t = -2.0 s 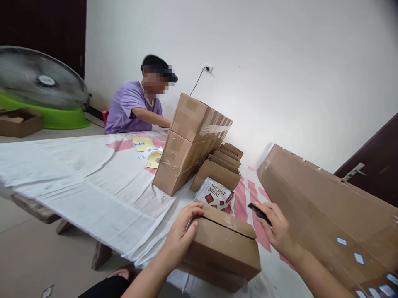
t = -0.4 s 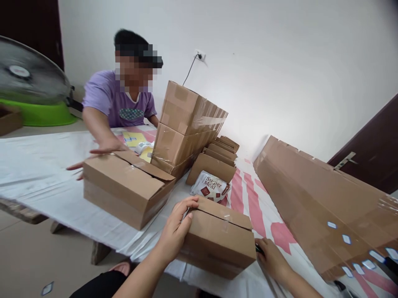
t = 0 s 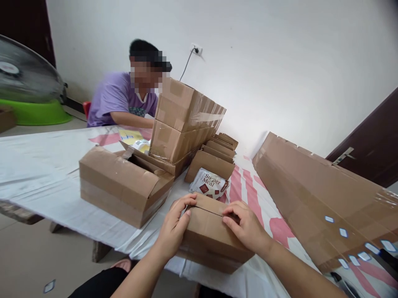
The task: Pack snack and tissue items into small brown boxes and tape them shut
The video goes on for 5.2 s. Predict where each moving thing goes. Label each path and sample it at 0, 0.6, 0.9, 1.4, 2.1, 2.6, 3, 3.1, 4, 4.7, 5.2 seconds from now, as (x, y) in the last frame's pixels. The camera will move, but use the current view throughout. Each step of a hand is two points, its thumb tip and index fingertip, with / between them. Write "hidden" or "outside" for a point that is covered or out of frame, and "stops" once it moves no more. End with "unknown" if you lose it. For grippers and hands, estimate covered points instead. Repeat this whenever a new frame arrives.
small brown cardboard box: (213, 233) (210, 231) (215, 232) (217, 228) (223, 235) (255, 273) (248, 261) (247, 261) (251, 269) (204, 213) (207, 206)
red snack packet: hidden hidden hidden hidden (235, 228) hidden hidden hidden (259, 267) (314, 229) (257, 249)
left hand: (189, 210)/(196, 206) (190, 210)/(196, 205) (190, 209)/(195, 205) (193, 209)/(196, 204) (198, 232)/(202, 226) outside/(226, 297) (206, 250)/(211, 215) (211, 289)/(219, 216) (217, 295)/(224, 218) (177, 217)/(181, 200) (191, 216)/(185, 201)
right hand: (226, 216)/(224, 216) (228, 222)/(225, 221) (251, 234)/(246, 234) (287, 296)/outside (275, 268)/(271, 263) (252, 294)/(239, 256) (253, 280)/(243, 250) (255, 279)/(243, 253) (263, 274)/(251, 255) (316, 242)/(329, 228) (270, 275)/(269, 246)

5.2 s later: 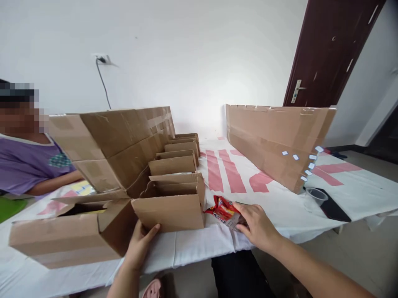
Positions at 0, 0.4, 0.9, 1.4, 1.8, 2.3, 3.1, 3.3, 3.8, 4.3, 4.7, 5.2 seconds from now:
small brown cardboard box: (171, 205) (173, 205) (173, 205) (173, 205) (173, 205) (168, 195) (165, 198) (163, 198) (161, 197) (165, 193) stops
red snack packet: (225, 212) (231, 220) (237, 195) (240, 195) (174, 232) (159, 222) (161, 222) (161, 222) (160, 222) (164, 220) (167, 218) (167, 218)
blue-edged white sticker: hidden hidden hidden hidden hidden hidden (197, 197) (195, 196) (193, 197) (199, 213) (221, 275) (222, 286)
left hand: (161, 221)/(154, 212) (176, 239)/(170, 230) (226, 212)/(214, 195) (231, 215)/(216, 198) (173, 239)/(159, 233) (158, 227)/(139, 232) (159, 228)/(142, 235) (159, 227)/(142, 234) (158, 228)/(141, 234) (153, 234)/(135, 236) (214, 266)/(212, 268) (220, 284)/(217, 288)
right hand: (241, 224)/(232, 204) (248, 242)/(247, 217) (252, 202)/(252, 196) (256, 194)/(252, 188) (213, 210)/(209, 208) (200, 190)/(199, 191) (192, 201)/(196, 196) (192, 197)/(195, 196) (192, 193)/(190, 195) (200, 213)/(202, 210) (226, 271)/(223, 266) (227, 277)/(224, 276)

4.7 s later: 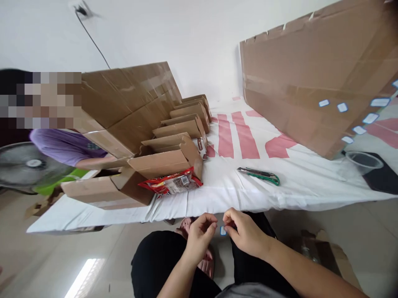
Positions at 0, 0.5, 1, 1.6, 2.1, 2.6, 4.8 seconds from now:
blue-edged white sticker: (223, 230) (224, 238) (223, 228) (224, 231) (227, 231) (226, 229) (238, 227)
left hand: (217, 223)/(217, 223) (223, 236)/(220, 238) (223, 227)/(221, 231) (225, 232)/(224, 235) stops
right hand: (229, 228)/(226, 224) (229, 232)/(226, 232) (231, 231)/(226, 232) (229, 233)/(226, 235) (230, 230)/(227, 233) (228, 226)/(228, 231) (240, 230)/(239, 224)

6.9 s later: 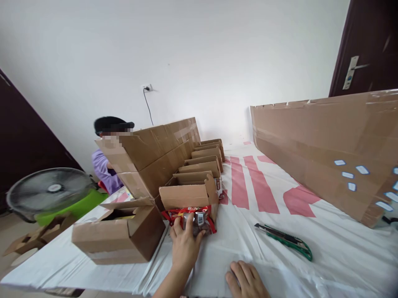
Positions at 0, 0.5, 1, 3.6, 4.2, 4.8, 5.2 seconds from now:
small brown cardboard box: (189, 195) (196, 183) (198, 175) stops
small brown cardboard box: (119, 233) (119, 233) (119, 233) (119, 233) (119, 233) (119, 233) (152, 227)
red snack packet: (190, 219) (197, 203) (200, 193) stops
blue-edged white sticker: hidden (179, 215) hidden (322, 143) (327, 158) stops
left hand: (198, 228)/(192, 214) (206, 210)/(200, 198) (209, 200)/(202, 188) unknown

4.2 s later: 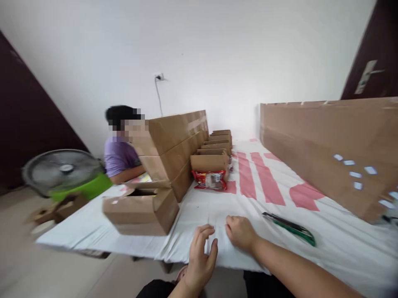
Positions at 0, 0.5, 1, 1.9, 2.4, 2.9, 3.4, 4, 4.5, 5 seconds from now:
small brown cardboard box: (141, 211) (141, 211) (167, 207) (198, 210) (197, 213) (217, 227) stops
green utility knife: (290, 228) (290, 228) (290, 228) (290, 228) (290, 228) (279, 222) (228, 194) (230, 204) (281, 221) (292, 233)
left hand: (212, 241)/(214, 234) (104, 202)/(90, 199) (142, 198)/(144, 189) (177, 196)/(182, 193) (176, 201)/(180, 198) (197, 210)/(201, 205) (196, 215)/(202, 206) stops
right hand: (228, 226)/(227, 226) (228, 225)/(228, 228) (228, 225)/(227, 228) (229, 228)/(227, 227) (231, 230)/(226, 225) (285, 228)/(278, 218) (238, 196)/(227, 187) (241, 203)/(230, 209) (295, 225)/(281, 218) (247, 201)/(243, 198)

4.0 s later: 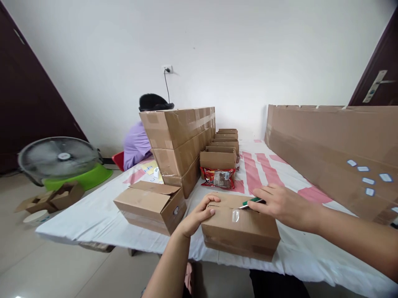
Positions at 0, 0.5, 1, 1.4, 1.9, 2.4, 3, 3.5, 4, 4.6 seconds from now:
small brown cardboard box: (240, 226) (240, 225) (241, 225) (239, 226) (240, 224) (240, 223) (243, 223) (245, 220) (248, 228) (246, 221)
green utility knife: (255, 201) (297, 221) (314, 234) stops
left hand: (214, 210)/(218, 202) (214, 209)/(218, 201) (213, 210)/(219, 200) (213, 210)/(218, 201) (214, 207)/(218, 200) (215, 206)/(218, 199) (202, 204)/(213, 188) (211, 215)/(221, 213) (231, 244)/(234, 223) (230, 240)/(231, 222)
right hand: (263, 200)/(250, 206) (311, 227)/(295, 219) (267, 199)/(262, 196) (237, 208)/(230, 202) (268, 296)/outside (315, 260)/(311, 262) (291, 243)/(281, 236) (331, 248)/(318, 247) outside/(331, 272) (349, 265)/(337, 261)

